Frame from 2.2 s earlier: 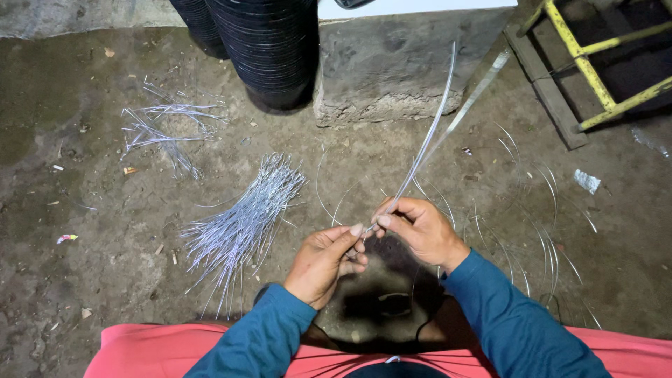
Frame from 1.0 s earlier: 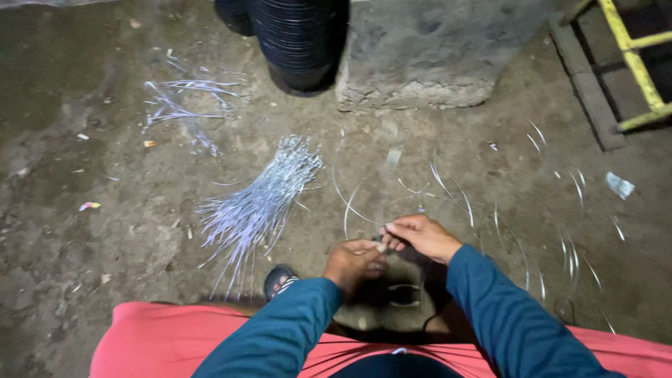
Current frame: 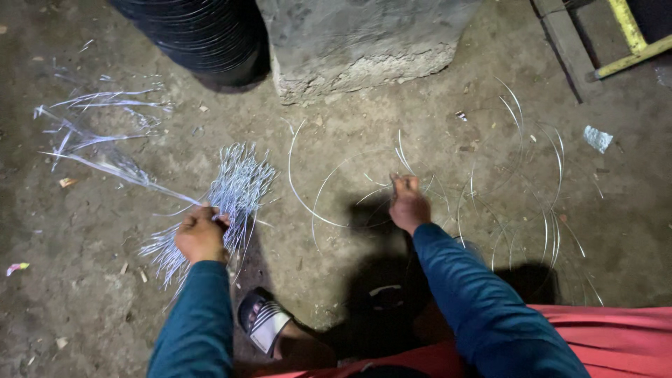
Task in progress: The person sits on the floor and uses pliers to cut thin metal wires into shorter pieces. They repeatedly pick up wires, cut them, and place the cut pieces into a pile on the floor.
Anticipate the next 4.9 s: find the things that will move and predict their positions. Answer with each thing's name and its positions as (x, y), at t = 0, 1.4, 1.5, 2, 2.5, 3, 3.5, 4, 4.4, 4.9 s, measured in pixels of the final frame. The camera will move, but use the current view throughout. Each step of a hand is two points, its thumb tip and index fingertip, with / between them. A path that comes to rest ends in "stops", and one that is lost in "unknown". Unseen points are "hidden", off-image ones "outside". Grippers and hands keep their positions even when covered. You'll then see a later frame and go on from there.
silver wire bundle: hidden hidden hidden hidden (351, 176) (405, 198) (444, 252) (432, 251) (410, 228) (427, 206)
left hand: (204, 203)/(211, 208) (194, 218)/(188, 219) (209, 216)/(203, 215) (261, 202)/(259, 198) (289, 177)/(287, 171) (369, 172)/(364, 162) (406, 225)/(411, 219) (403, 230)/(417, 229) (396, 247)/(405, 230) (390, 260)/(414, 252)
right hand: (397, 197)/(392, 175) (326, 169)/(321, 167) (323, 176)/(315, 173) (326, 178)/(317, 175) (357, 165)/(358, 160) (394, 162)/(393, 158) (436, 199)/(419, 192) (423, 201)/(412, 193) (430, 197)/(420, 190) (520, 111)/(510, 110)

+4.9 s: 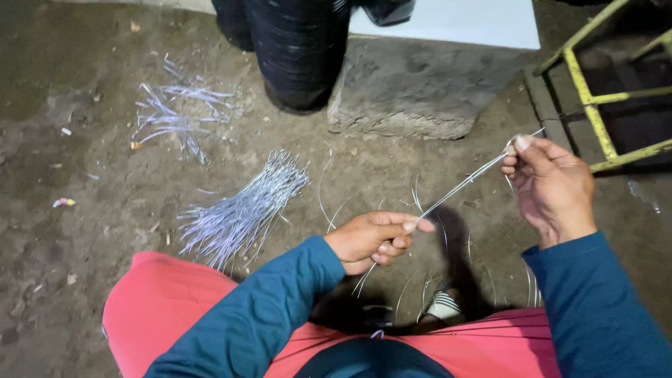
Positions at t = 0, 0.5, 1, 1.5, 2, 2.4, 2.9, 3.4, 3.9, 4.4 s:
left hand: (411, 228)/(429, 230) (413, 222)/(433, 223) (420, 221)/(441, 222) (421, 225)/(442, 225) (426, 225)/(447, 227) (424, 226)/(445, 229) (404, 225)/(421, 230) (392, 218)/(406, 226) (383, 221)/(397, 207) (377, 219)/(393, 202)
right hand: (525, 140)/(518, 140) (519, 139)/(540, 120) (519, 140)/(533, 128) (524, 137)/(532, 122) (526, 135)/(531, 121) (525, 135)/(528, 122) (530, 139)/(530, 119) (546, 155)/(525, 155) (541, 172)/(528, 154) (539, 174)/(529, 164)

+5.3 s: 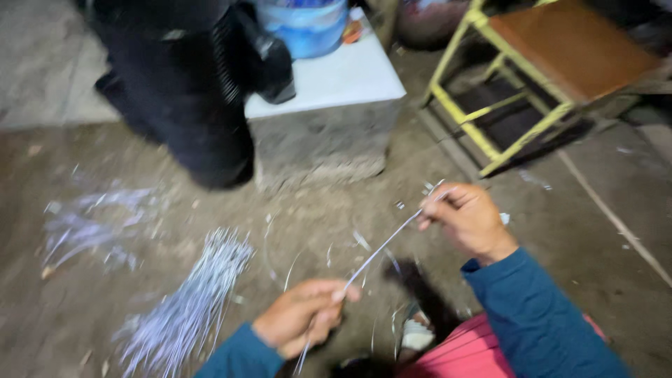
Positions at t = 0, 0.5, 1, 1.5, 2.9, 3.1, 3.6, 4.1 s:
silver wire bundle: (362, 267) (380, 243) (354, 244) (309, 279) (336, 288) (336, 286) (332, 291) (339, 295)
left hand: (338, 296)/(353, 300) (345, 283)/(364, 284) (328, 264)/(317, 238) (338, 284)/(344, 266) (345, 290)/(347, 277) (345, 288)/(348, 278) (340, 286)/(341, 276) (348, 299)/(352, 293)
right hand: (429, 206)/(426, 207) (429, 195)/(433, 203) (371, 232)/(374, 237) (360, 261)/(360, 268) (380, 268)/(374, 268) (374, 269)/(368, 268) (356, 299)/(352, 288) (363, 287)/(358, 287)

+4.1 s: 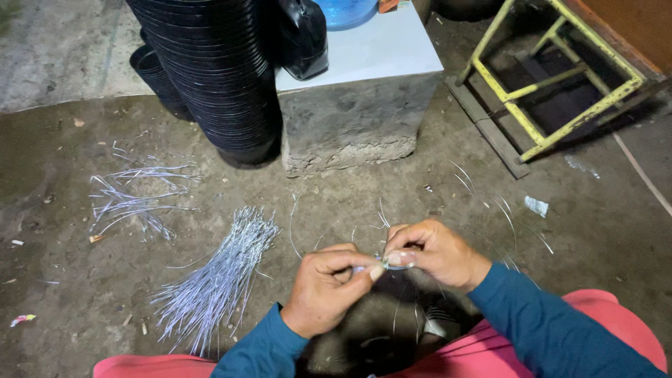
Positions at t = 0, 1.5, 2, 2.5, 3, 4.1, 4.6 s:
silver wire bundle: (365, 269) (358, 258) (371, 273) (361, 260) (363, 254) (355, 265) (366, 278)
left hand: (375, 273)/(379, 267) (360, 259)/(363, 248) (374, 277)/(380, 268) (363, 263)/(368, 255) (361, 261)/(362, 247) (361, 271)/(362, 265) (370, 284)/(370, 277)
right hand: (389, 262)/(384, 262) (384, 268)/(378, 263) (394, 262)/(393, 258) (385, 267)/(378, 268) (383, 261)/(383, 253) (387, 273)/(385, 258) (384, 287)/(387, 290)

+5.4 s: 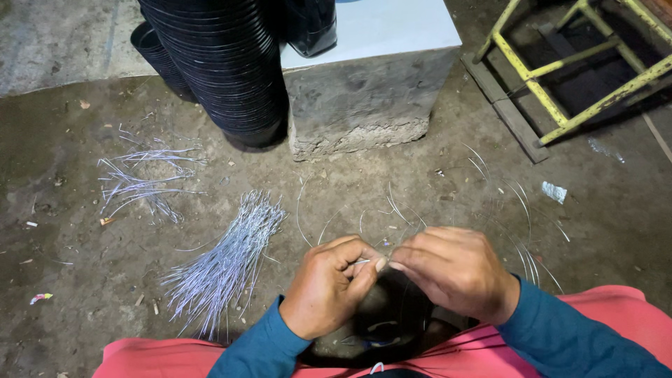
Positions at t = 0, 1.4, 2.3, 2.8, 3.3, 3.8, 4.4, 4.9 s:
silver wire bundle: (363, 261) (322, 258) (319, 204) (355, 178) (367, 156) (338, 151) (433, 171) (455, 167)
blue-handled pliers: (378, 334) (378, 334) (378, 334) (378, 334) (369, 343) (383, 311) (425, 219) (444, 231)
left hand: (376, 267)/(376, 263) (385, 279)/(378, 271) (390, 270)/(375, 237) (352, 248)/(353, 241) (340, 243)/(348, 240) (312, 234)/(312, 225) (352, 257)/(350, 239) (373, 259)/(378, 252)
right hand: (400, 270)/(397, 257) (399, 269)/(406, 270) (380, 241)/(375, 242) (374, 246)/(364, 249) (381, 349)/(373, 329) (365, 330)/(365, 319) (387, 232)/(384, 222) (399, 234)/(407, 224)

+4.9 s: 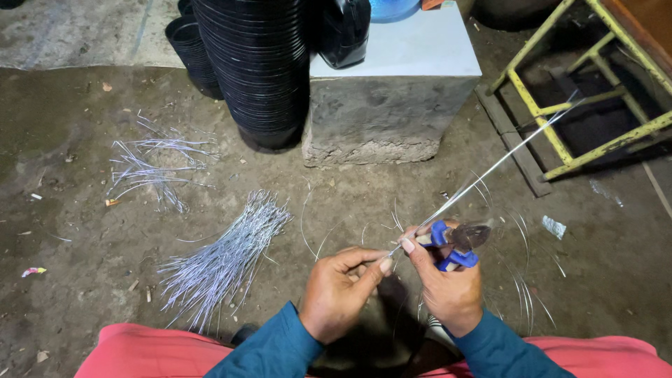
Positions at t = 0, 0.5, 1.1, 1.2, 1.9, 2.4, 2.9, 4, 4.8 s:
silver wire bundle: (472, 186) (422, 179) (433, 181) (426, 179) (406, 197) (436, 182) (452, 179) (425, 165) (427, 167)
blue-handled pliers: (458, 244) (401, 266) (392, 268) (392, 268) (388, 269) (390, 271) stops
left hand: (384, 264)/(389, 258) (348, 245)/(348, 232) (357, 250)/(357, 244) (357, 249)/(357, 243) (354, 248)/(356, 242) (358, 247)/(361, 248) (356, 248)/(363, 255) (357, 255)/(356, 240) (358, 252)/(354, 252)
right hand: (410, 244)/(419, 235) (395, 286)/(396, 268) (386, 288)/(389, 271) (386, 287)/(390, 271) (384, 289)/(386, 275) (383, 289)/(386, 268) (386, 287)/(390, 275) (385, 289)/(388, 278) (386, 283)/(391, 271)

